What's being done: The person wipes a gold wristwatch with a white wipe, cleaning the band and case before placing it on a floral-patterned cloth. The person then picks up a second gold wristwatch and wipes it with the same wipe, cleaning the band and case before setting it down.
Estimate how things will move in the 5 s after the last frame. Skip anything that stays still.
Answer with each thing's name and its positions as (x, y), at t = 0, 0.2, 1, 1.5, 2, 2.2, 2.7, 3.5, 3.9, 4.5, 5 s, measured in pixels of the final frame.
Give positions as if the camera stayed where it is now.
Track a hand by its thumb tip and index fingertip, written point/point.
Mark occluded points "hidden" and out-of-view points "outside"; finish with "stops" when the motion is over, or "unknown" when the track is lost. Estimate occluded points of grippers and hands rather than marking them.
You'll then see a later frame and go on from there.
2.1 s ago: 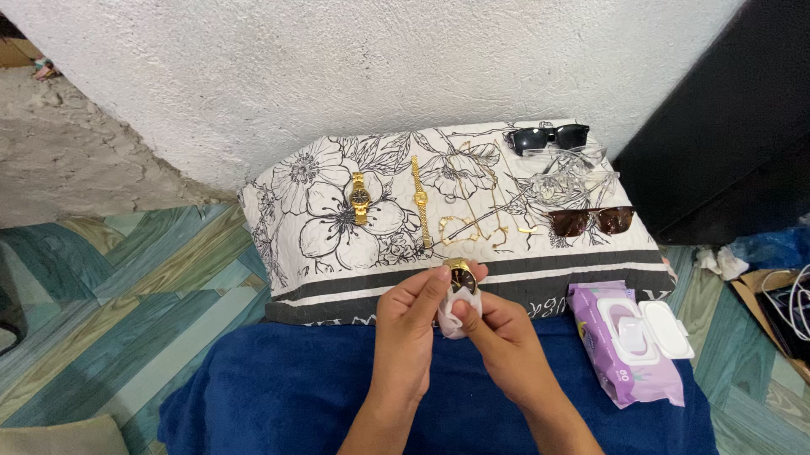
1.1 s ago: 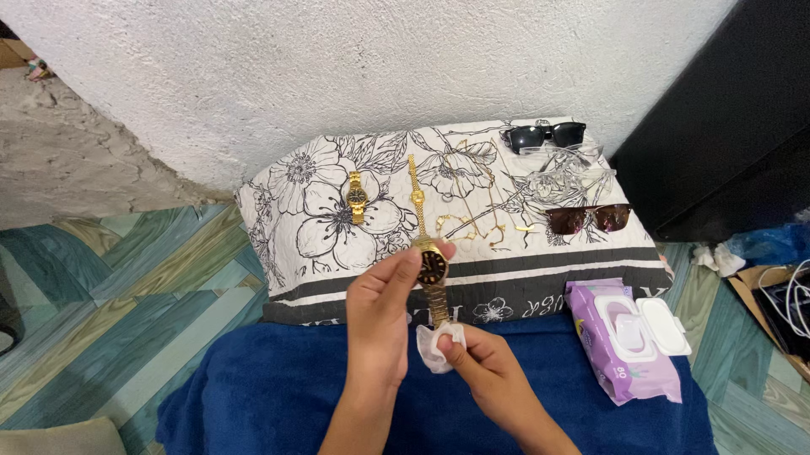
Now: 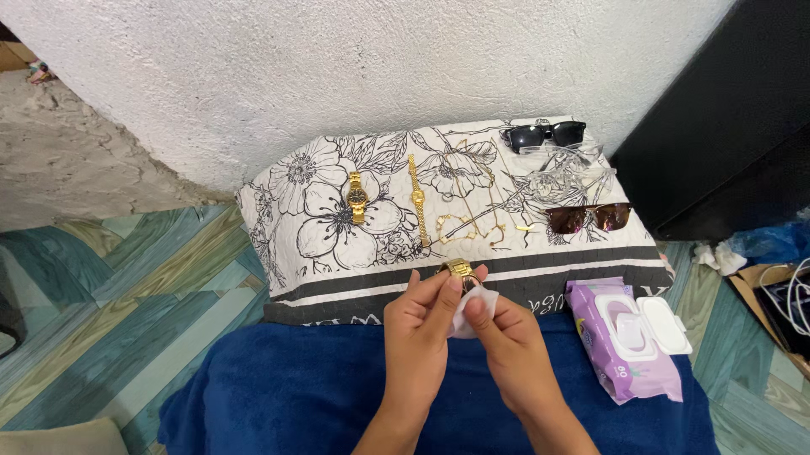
gold wristwatch with large black dial: (464, 283) (465, 284) (426, 259) (443, 265) (444, 270) (438, 269) (443, 272) (450, 292) (461, 297) (470, 301) (470, 303)
white wipe: (472, 311) (465, 318) (442, 351) (447, 330) (455, 318) (453, 316) (455, 321) (468, 324) (461, 327) (469, 327) (468, 331)
left hand: (456, 279)/(478, 273) (448, 276)/(470, 268) (409, 246)/(433, 239) (425, 251)/(448, 249) (425, 256)/(449, 250) (420, 254)/(446, 252) (426, 259)/(450, 255) (433, 280)/(457, 271) (444, 290)/(467, 282) (453, 297)/(475, 288) (454, 299)/(474, 288)
right hand: (474, 302)/(449, 305) (464, 311)/(445, 316) (447, 344)/(429, 350) (453, 323)/(433, 319) (462, 311)/(442, 306) (461, 309)/(442, 303) (462, 312)/(443, 305) (485, 316)/(459, 304) (479, 324)/(471, 299) (476, 325)/(462, 304) (468, 328)/(454, 316)

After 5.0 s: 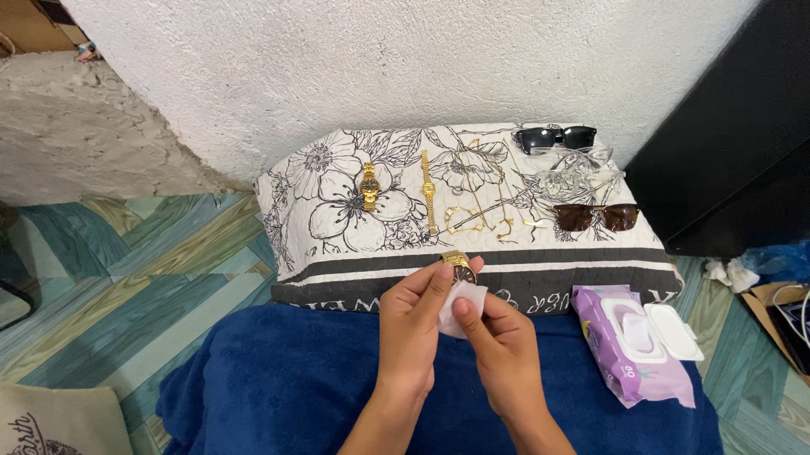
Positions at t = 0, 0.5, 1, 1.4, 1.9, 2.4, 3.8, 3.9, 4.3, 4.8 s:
gold wristwatch with large black dial: (462, 274) (446, 268) (432, 256) (455, 274) (462, 271) (476, 283) (469, 277) (468, 277) (452, 278) (445, 265)
white wipe: (461, 308) (446, 322) (451, 341) (465, 312) (471, 300) (472, 314) (459, 315) (458, 315) (446, 323) (445, 338)
left hand: (447, 268)/(467, 262) (429, 255)/(452, 249) (411, 244)/(438, 234) (438, 258)/(461, 256) (454, 273)/(471, 267) (463, 277)/(484, 273) (453, 270)/(475, 262) (454, 271)/(475, 264) (433, 263)/(459, 257) (427, 249)/(450, 246)
right hand: (461, 305)/(448, 295) (455, 322)/(440, 311) (460, 336)/(450, 330) (483, 309)/(463, 297) (487, 294)/(461, 298) (463, 311)/(461, 297) (469, 307)/(463, 291) (466, 308)/(458, 293) (455, 314)/(446, 300) (451, 324)/(440, 318)

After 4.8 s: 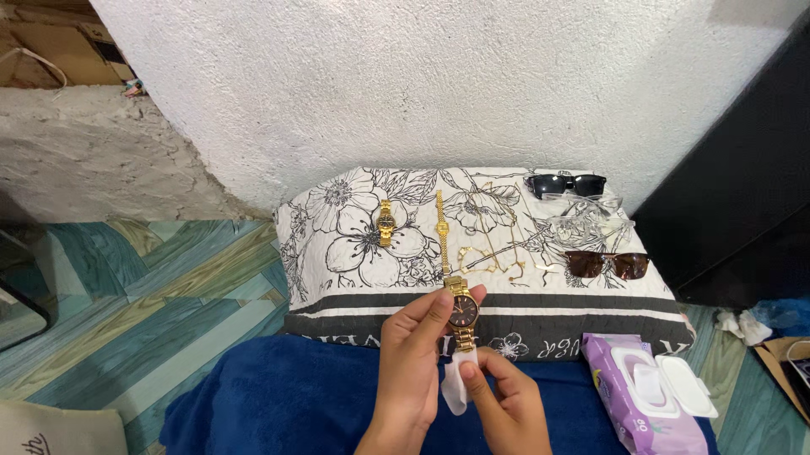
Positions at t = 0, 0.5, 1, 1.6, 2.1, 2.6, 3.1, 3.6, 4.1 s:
gold wristwatch with large black dial: (462, 311) (456, 289) (469, 277) (480, 278) (476, 282) (460, 267) (459, 280) (475, 281) (465, 331)
white wipe: (457, 382) (462, 384) (462, 356) (476, 318) (462, 329) (454, 357) (493, 344) (464, 311) (475, 299)
left hand: (445, 294)/(467, 292) (439, 273)/(460, 271) (452, 262)/(476, 262) (467, 272)/(489, 272) (462, 273)/(480, 269) (443, 254)/(463, 251) (442, 260)/(464, 260) (447, 275)/(470, 287) (458, 285)/(487, 314)
right hand: (464, 368)/(452, 361) (469, 370)/(459, 364) (476, 343)/(466, 328) (496, 301)/(478, 292) (475, 313)/(461, 310) (466, 342)/(454, 337) (511, 333)/(492, 329) (473, 309)/(468, 277) (480, 298)/(487, 277)

